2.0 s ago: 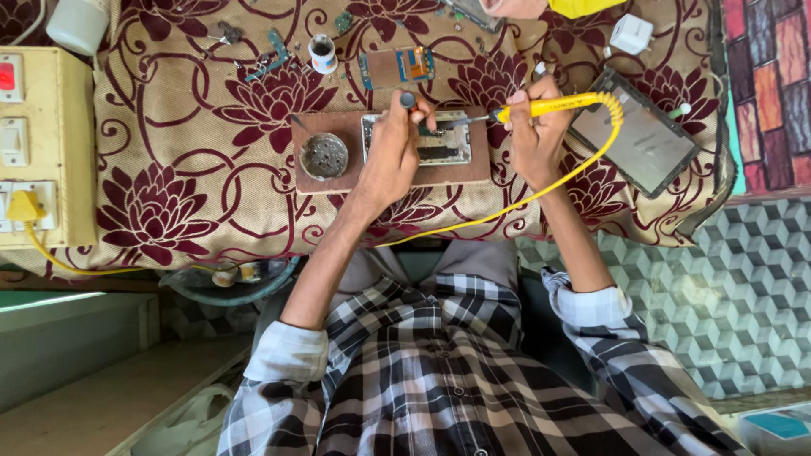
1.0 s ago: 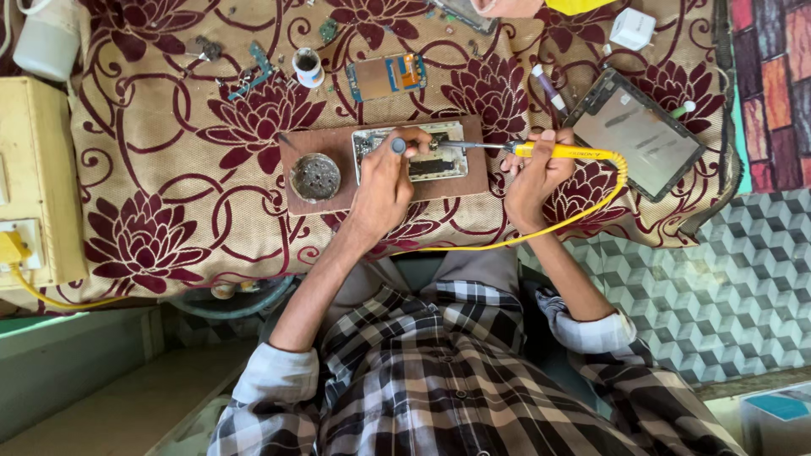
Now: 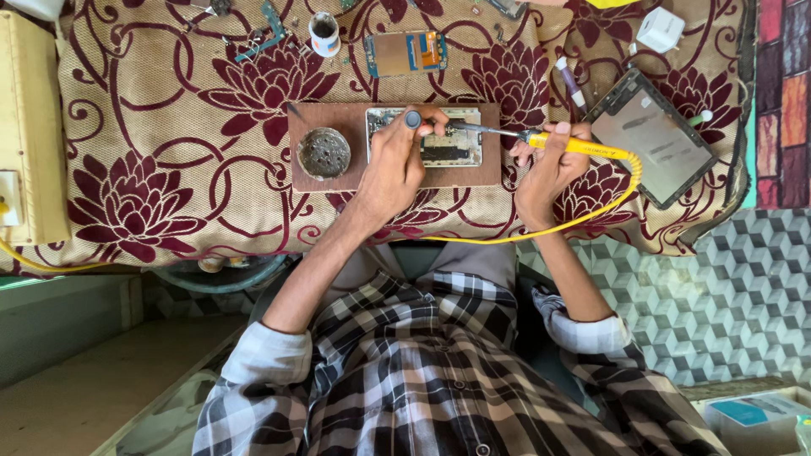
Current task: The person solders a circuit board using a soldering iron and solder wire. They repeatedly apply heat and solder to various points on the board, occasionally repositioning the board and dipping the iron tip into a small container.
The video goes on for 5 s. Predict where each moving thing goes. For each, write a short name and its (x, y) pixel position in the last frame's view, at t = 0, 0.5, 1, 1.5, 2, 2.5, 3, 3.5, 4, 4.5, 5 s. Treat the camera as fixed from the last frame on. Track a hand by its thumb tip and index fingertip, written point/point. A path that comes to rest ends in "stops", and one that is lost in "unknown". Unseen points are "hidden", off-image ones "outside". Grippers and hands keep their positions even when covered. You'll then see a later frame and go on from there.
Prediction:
small screwdriver with grey cap: (416, 120) (422, 124) (425, 127) (425, 127) (425, 127) (425, 127) (431, 127) stops
left hand: (413, 130)/(439, 118) (418, 145)/(442, 122) (417, 149)/(445, 123) (416, 150)/(443, 124) (415, 145)/(441, 121) stops
right hand: (563, 127)/(549, 135) (565, 128)/(554, 138) (571, 128)/(554, 140) (564, 122)/(549, 135) (564, 115)/(549, 129) (571, 120)/(554, 132) (560, 119)/(547, 133) (567, 115)/(546, 125) stops

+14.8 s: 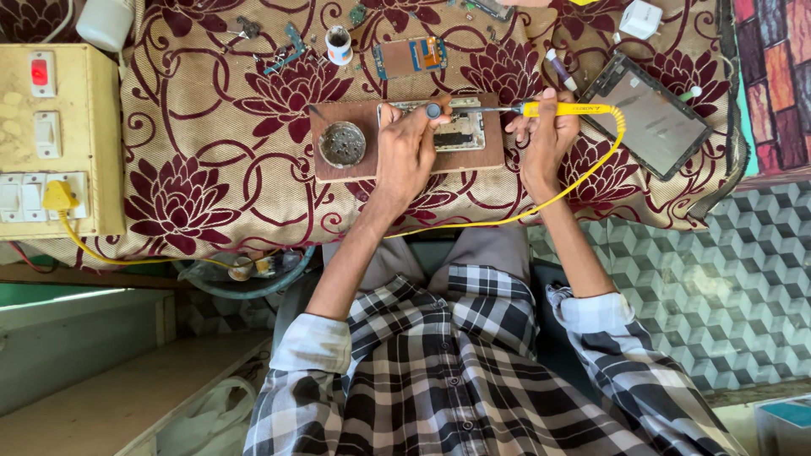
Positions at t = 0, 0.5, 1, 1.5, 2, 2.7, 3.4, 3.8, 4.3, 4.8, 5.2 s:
small screwdriver with grey cap: (435, 110) (436, 112) (438, 111) (436, 111) (437, 112) (439, 115) (439, 118) (440, 129) (451, 146) (460, 159) (472, 168)
left hand: (431, 121)/(444, 103) (433, 122)/(446, 103) (434, 120)/(446, 100) (432, 119)/(444, 98) (433, 120)/(444, 99) (433, 121)/(448, 102) (433, 122)/(448, 101) (428, 131)/(444, 112) (433, 142)/(450, 115) (443, 146)/(458, 124) (454, 153)/(462, 139)

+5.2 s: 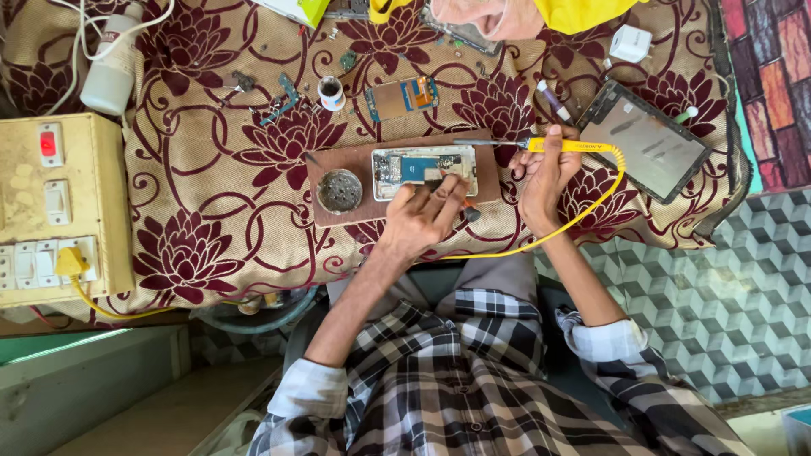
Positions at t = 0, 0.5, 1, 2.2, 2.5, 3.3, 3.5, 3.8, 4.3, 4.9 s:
yellow soldering iron: (546, 146) (542, 150) (533, 150) (565, 151) (559, 152) (547, 150) stops
small screwdriver with grey cap: (470, 210) (418, 182) (430, 188) (450, 168) (373, 182) (392, 160) (391, 164) (398, 167) (408, 170) (410, 171)
left hand: (451, 195)/(459, 183) (415, 181)/(425, 172) (422, 179)/(431, 165) (452, 170)/(457, 159) (386, 179)/(395, 170) (393, 181)/(403, 168) (395, 180)/(405, 164) (397, 177)/(405, 171) (401, 179)/(407, 178) (404, 178)/(407, 179)
right hand: (557, 127)/(546, 138) (556, 132)/(544, 145) (542, 132)/(536, 144) (589, 141)/(567, 146) (580, 139)/(560, 143) (561, 134)/(552, 144) (553, 134)/(549, 144) (554, 135)/(548, 146) stops

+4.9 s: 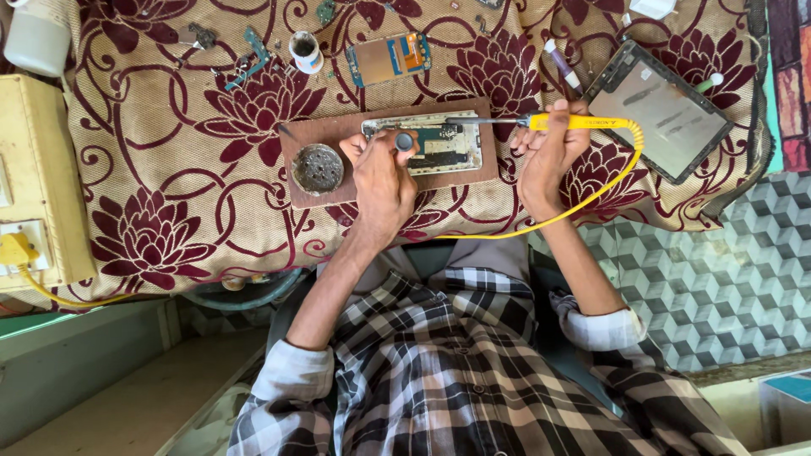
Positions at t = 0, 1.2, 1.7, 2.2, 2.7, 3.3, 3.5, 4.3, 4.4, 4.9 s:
small screwdriver with grey cap: (404, 142) (369, 153) (373, 140) (404, 141) (415, 151) stops
left hand: (397, 149)/(400, 152) (381, 146)/(384, 143) (378, 151)/(376, 138) (403, 153)/(413, 139) (407, 162)/(420, 144) (409, 160)/(421, 141) (408, 164)/(423, 144) (409, 151)/(422, 142) stops

